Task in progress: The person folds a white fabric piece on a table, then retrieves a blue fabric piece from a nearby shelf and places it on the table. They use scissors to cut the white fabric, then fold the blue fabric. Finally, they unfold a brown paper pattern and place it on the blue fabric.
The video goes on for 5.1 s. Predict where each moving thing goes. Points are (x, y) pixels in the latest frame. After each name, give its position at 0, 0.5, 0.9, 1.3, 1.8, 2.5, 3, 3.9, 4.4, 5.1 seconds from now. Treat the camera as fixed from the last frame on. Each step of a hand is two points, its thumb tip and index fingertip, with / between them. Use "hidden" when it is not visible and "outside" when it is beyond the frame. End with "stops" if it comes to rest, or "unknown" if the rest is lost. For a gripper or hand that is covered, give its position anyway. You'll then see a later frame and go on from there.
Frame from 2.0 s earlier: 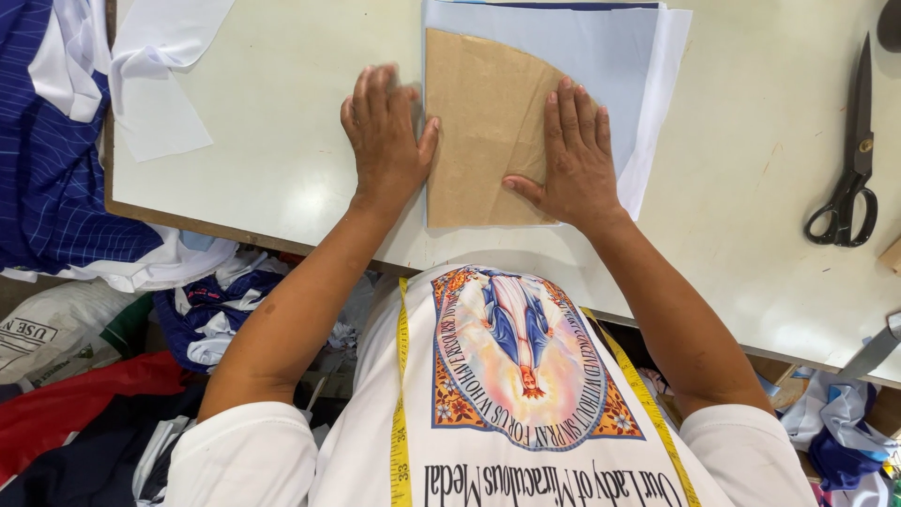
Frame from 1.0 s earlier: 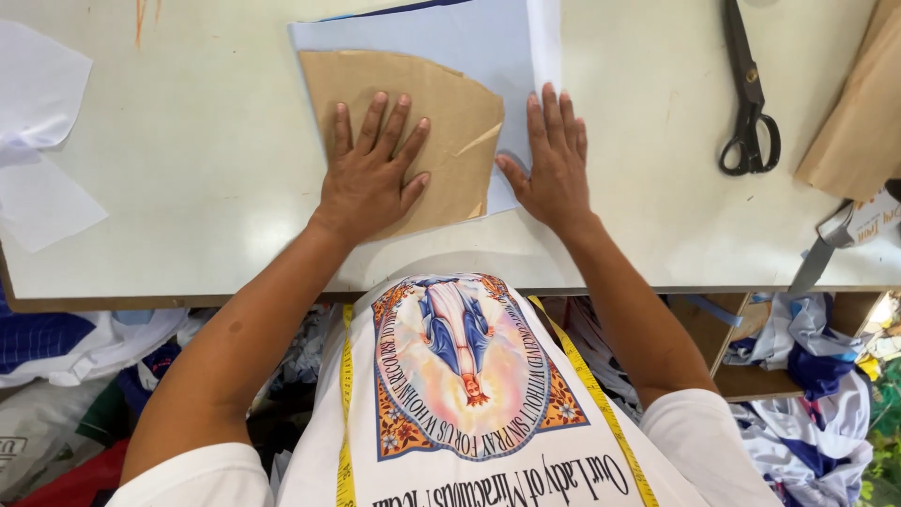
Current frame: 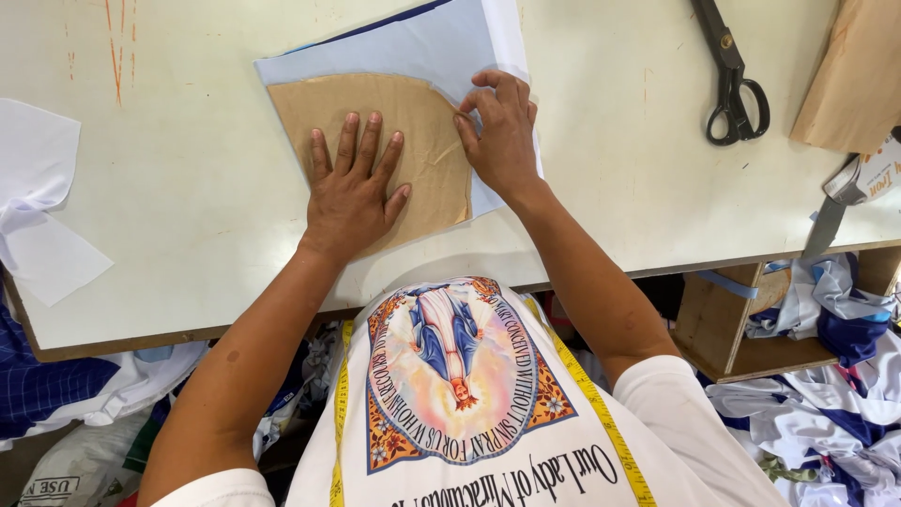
left hand: (410, 183)/(401, 134) (409, 184)/(400, 134) (409, 183)/(400, 134) (409, 182)/(400, 133) (408, 187)/(399, 135) (407, 190)/(403, 141) (455, 200)/(453, 143) (457, 187)/(465, 145) stops
right hand: (464, 120)/(465, 114) (463, 116)/(471, 100) (469, 114)/(473, 104) (476, 115)/(479, 118) (491, 121)/(481, 97) (477, 153)/(473, 126) (479, 158)/(473, 127) (478, 160)/(470, 138) (507, 132)/(497, 117) (477, 120)/(484, 109)

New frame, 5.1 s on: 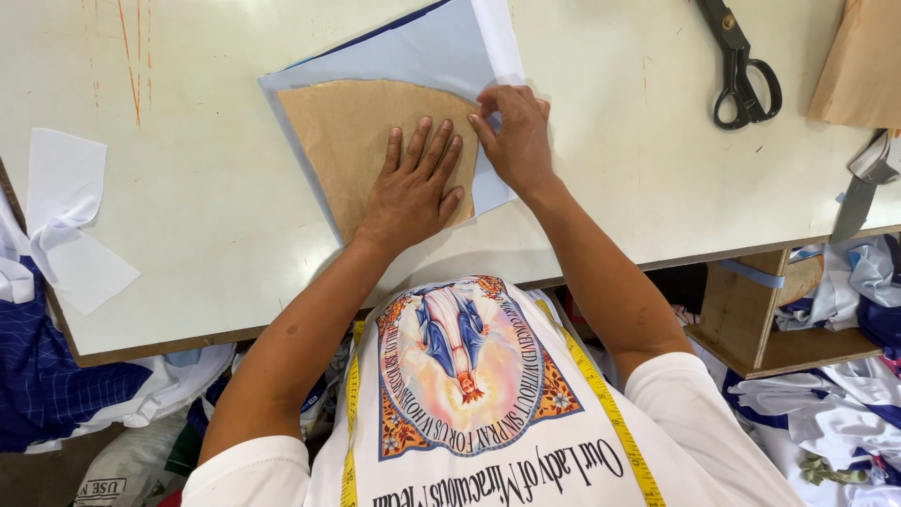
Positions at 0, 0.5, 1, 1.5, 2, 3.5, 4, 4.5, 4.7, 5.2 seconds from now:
left hand: (461, 186)/(460, 139) (460, 186)/(459, 139) (460, 187)/(459, 138) (472, 204)/(459, 140) (473, 210)/(459, 138) (317, 181)/(268, 119) (334, 203)/(304, 113) (376, 244)/(361, 181) (376, 270)/(366, 215) (340, 261)/(333, 256)
right hand: (473, 117)/(479, 105) (474, 116)/(474, 113) (471, 119)/(470, 99) (476, 114)/(476, 95) (475, 113)/(477, 95) (384, 188)/(392, 112) stops

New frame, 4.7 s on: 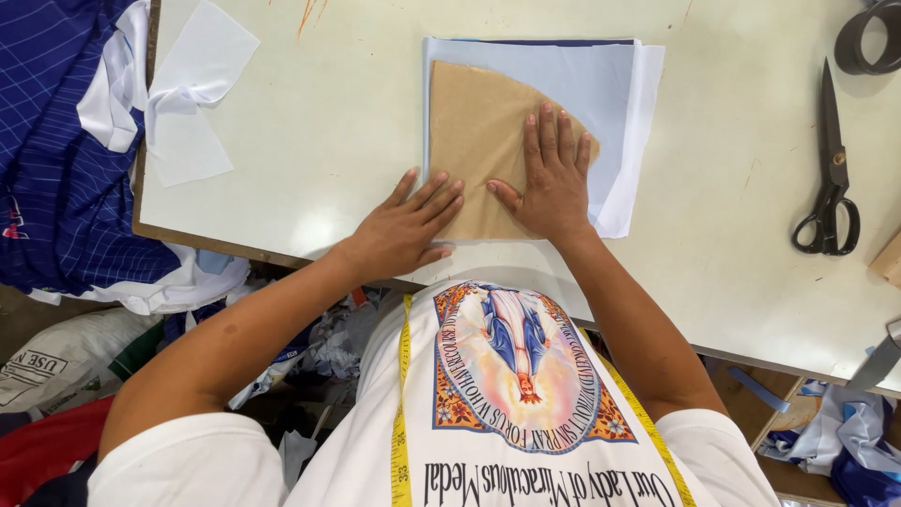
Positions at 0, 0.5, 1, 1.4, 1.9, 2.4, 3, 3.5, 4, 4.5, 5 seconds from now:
left hand: (451, 253)/(463, 201) (428, 232)/(420, 225) (438, 145)/(429, 141) (432, 136)/(425, 135) (429, 141)/(428, 142) (434, 139)/(429, 135) (432, 139)/(427, 142) (430, 142)/(421, 140) (477, 159)/(474, 111) (466, 152)/(446, 102) (434, 123)/(429, 106)

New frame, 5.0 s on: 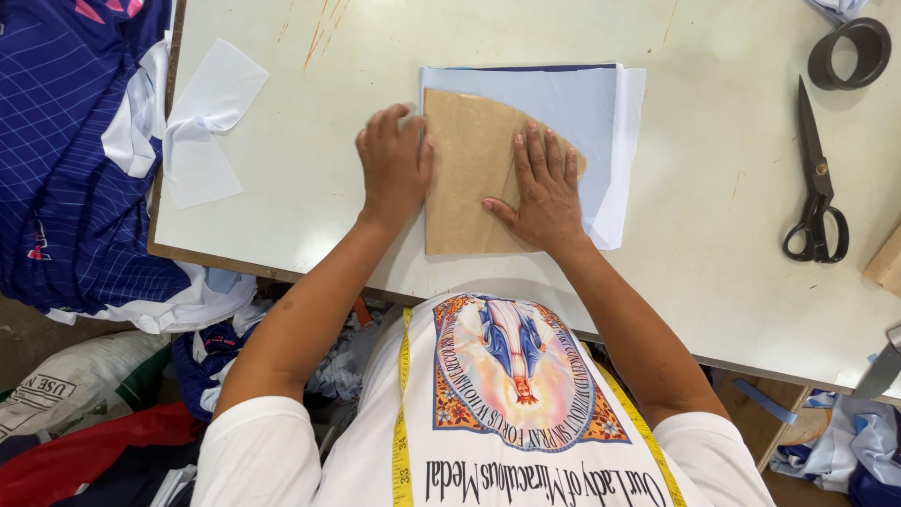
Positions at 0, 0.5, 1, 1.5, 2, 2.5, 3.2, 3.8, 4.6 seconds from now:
left hand: (428, 140)/(423, 125) (428, 166)/(418, 178) (425, 165)/(419, 177) (433, 162)/(417, 153) (486, 196)/(494, 156) stops
right hand: (483, 202)/(517, 137) (483, 202)/(516, 136) (482, 203)/(515, 137) (482, 203)/(515, 138) (483, 205)/(516, 137) (560, 198)/(600, 143) (574, 170)/(580, 170) (590, 173)/(596, 152) (514, 197)/(544, 151)

